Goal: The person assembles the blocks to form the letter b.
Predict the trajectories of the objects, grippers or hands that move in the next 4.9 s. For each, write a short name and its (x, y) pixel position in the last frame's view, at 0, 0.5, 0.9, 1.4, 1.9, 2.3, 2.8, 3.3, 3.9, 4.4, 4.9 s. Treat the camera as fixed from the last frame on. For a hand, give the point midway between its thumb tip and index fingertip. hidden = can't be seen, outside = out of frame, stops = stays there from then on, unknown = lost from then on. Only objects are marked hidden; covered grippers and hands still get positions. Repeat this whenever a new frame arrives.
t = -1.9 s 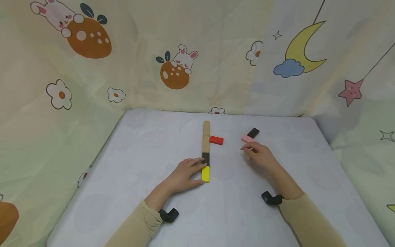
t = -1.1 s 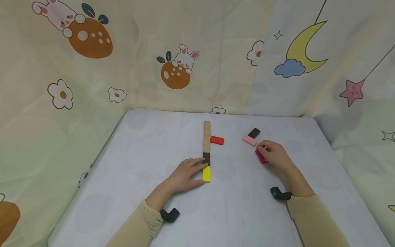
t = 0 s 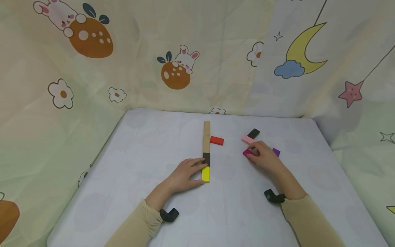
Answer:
magenta block: (249, 154) (248, 154) (248, 155) (248, 155) (248, 154) (245, 151) (235, 146) (231, 145) stops
right hand: (250, 152) (247, 154) (248, 156) (250, 157) (250, 156) (248, 152) (238, 148) (234, 147) stops

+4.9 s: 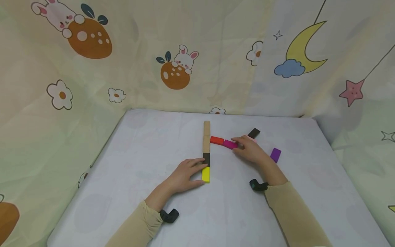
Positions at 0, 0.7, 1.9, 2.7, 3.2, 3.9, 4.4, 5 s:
purple block: (275, 155) hidden (274, 156) (267, 156) (256, 155) (243, 155) stops
right hand: (234, 146) (263, 149) (277, 155) (270, 156) (259, 155) (245, 155) (243, 156) (241, 157)

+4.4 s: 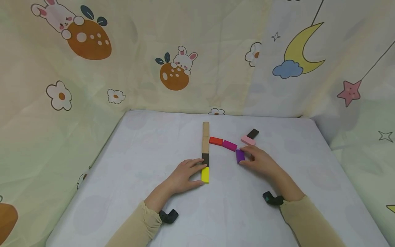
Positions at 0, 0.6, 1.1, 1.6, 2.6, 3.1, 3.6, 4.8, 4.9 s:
light pink block: (248, 141) (248, 141) (248, 141) (248, 141) (249, 143) (250, 146) (254, 149) stops
right hand: (242, 156) (240, 157) (243, 153) (255, 145) (257, 147) (257, 145) (258, 145) (255, 147) (255, 148)

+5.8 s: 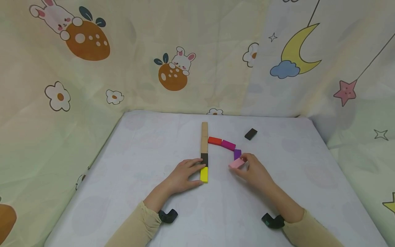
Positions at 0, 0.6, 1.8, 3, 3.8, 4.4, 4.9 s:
light pink block: (236, 163) (230, 169) stops
right hand: (239, 165) (232, 175) (234, 173) (236, 171) (257, 135) (253, 134) (253, 135)

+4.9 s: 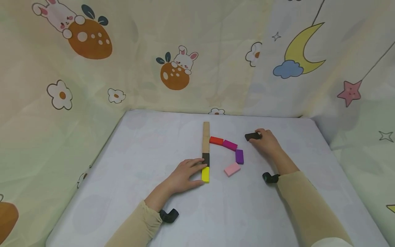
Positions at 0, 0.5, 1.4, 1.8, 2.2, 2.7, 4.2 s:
black block: (252, 136) (253, 137) (253, 144) (253, 149) (247, 156) (233, 165) (218, 174)
right hand: (255, 135) (256, 137) (256, 145) (256, 151) (249, 158) (236, 167) (220, 176)

